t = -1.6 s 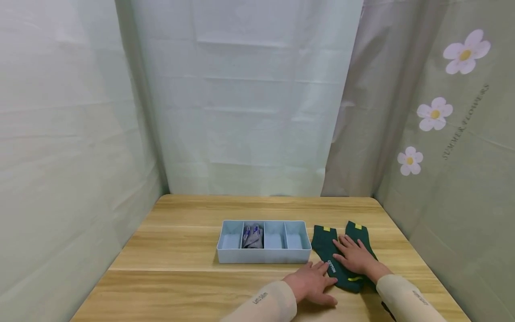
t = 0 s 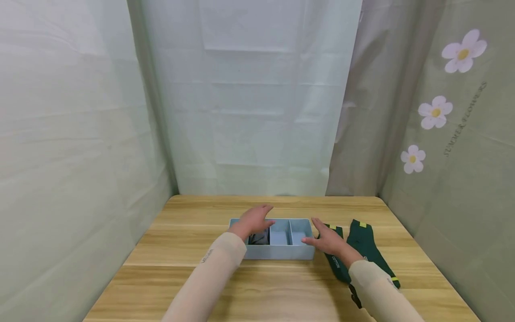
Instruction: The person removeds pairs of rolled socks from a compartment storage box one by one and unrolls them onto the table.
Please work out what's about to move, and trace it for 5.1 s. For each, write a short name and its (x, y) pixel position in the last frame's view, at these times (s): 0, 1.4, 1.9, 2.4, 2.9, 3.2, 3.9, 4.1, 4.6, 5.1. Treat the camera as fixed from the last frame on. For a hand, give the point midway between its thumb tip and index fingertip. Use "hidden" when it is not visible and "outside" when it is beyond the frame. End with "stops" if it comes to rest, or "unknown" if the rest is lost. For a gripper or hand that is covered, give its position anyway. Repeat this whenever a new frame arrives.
pair of gray socks with blue accents: (259, 239) (259, 239) (265, 227) (266, 228) (265, 228) (265, 229) (265, 229) stops
left hand: (266, 215) (258, 223) (258, 226) (259, 227) (256, 230) (256, 233) (257, 236) (257, 236) (255, 232) (253, 228)

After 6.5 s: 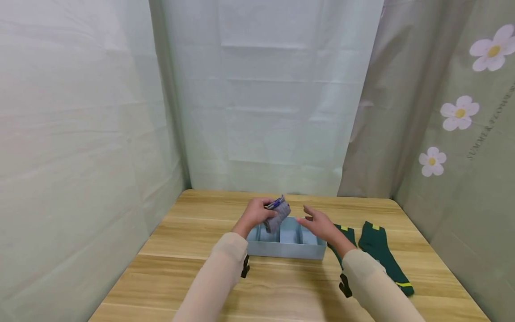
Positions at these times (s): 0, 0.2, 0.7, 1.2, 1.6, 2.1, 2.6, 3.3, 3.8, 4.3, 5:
pair of gray socks with blue accents: (277, 216) (279, 219) (279, 223) (280, 224) (279, 214) (277, 221) (275, 215) (272, 217) (268, 215) (260, 215) (233, 216)
left hand: (269, 210) (273, 212) (274, 215) (273, 218) (268, 211) (268, 211) (260, 207) (258, 213) (254, 209) (243, 208) (216, 212)
right hand: (291, 212) (279, 210) (276, 215) (280, 207) (274, 214) (273, 220) (274, 214) (270, 212) (268, 210) (266, 209) (261, 213)

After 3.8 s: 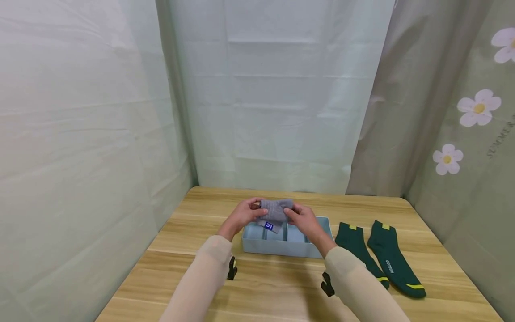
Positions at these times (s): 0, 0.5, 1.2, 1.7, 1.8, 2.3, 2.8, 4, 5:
pair of gray socks with blue accents: (274, 213) (266, 213) (239, 213) (225, 225) (224, 227) (224, 240) stops
left hand: (260, 207) (249, 206) (222, 209) (208, 223) (207, 226) (207, 240) (206, 239) (211, 242) (205, 234)
right hand: (274, 208) (272, 206) (267, 211) (255, 219) (252, 222) (242, 230) (220, 254) (211, 268) (208, 268)

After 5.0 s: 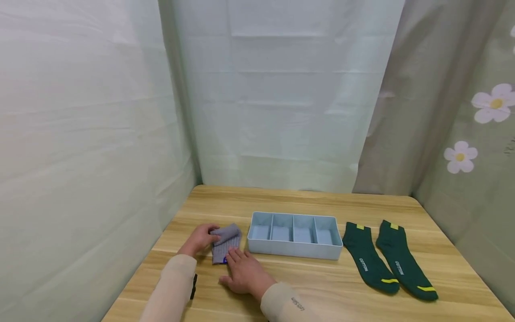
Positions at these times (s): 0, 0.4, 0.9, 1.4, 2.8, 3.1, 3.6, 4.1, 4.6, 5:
left hand: (210, 234) (213, 235) (211, 232) (207, 223) (204, 219) (206, 220) (207, 223) (203, 217) stops

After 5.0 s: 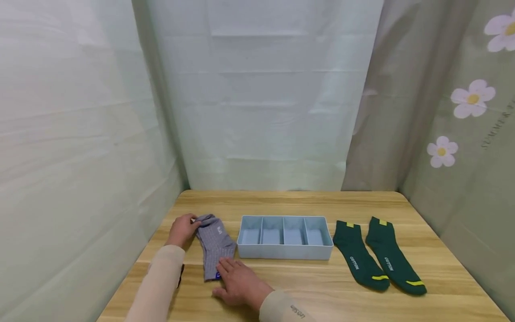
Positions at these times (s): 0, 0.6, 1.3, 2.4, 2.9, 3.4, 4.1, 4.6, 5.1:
pair of gray socks with blue accents: (216, 240) (218, 240) (217, 240) (217, 242) (215, 242) (215, 243) (207, 240) stops
left hand: (188, 221) (196, 229) (197, 223) (196, 221) (196, 221) (193, 231) (176, 236) (173, 236) (174, 242)

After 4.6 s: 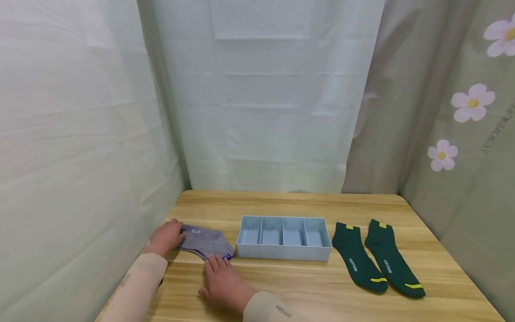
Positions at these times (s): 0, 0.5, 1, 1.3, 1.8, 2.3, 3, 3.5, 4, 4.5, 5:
pair of gray socks with blue accents: (204, 240) (203, 239) (200, 239) (199, 239) (197, 242) (197, 243) (198, 244) (198, 249) (200, 249) (203, 250) (211, 250)
left hand: (173, 235) (174, 241) (171, 244) (171, 246) (167, 253) (169, 251) (171, 257) (180, 251) (183, 251) (186, 253) (194, 247)
right hand: (194, 276) (203, 270) (206, 266) (204, 266) (204, 262) (199, 265) (201, 264) (194, 270) (178, 285) (193, 279) (203, 272)

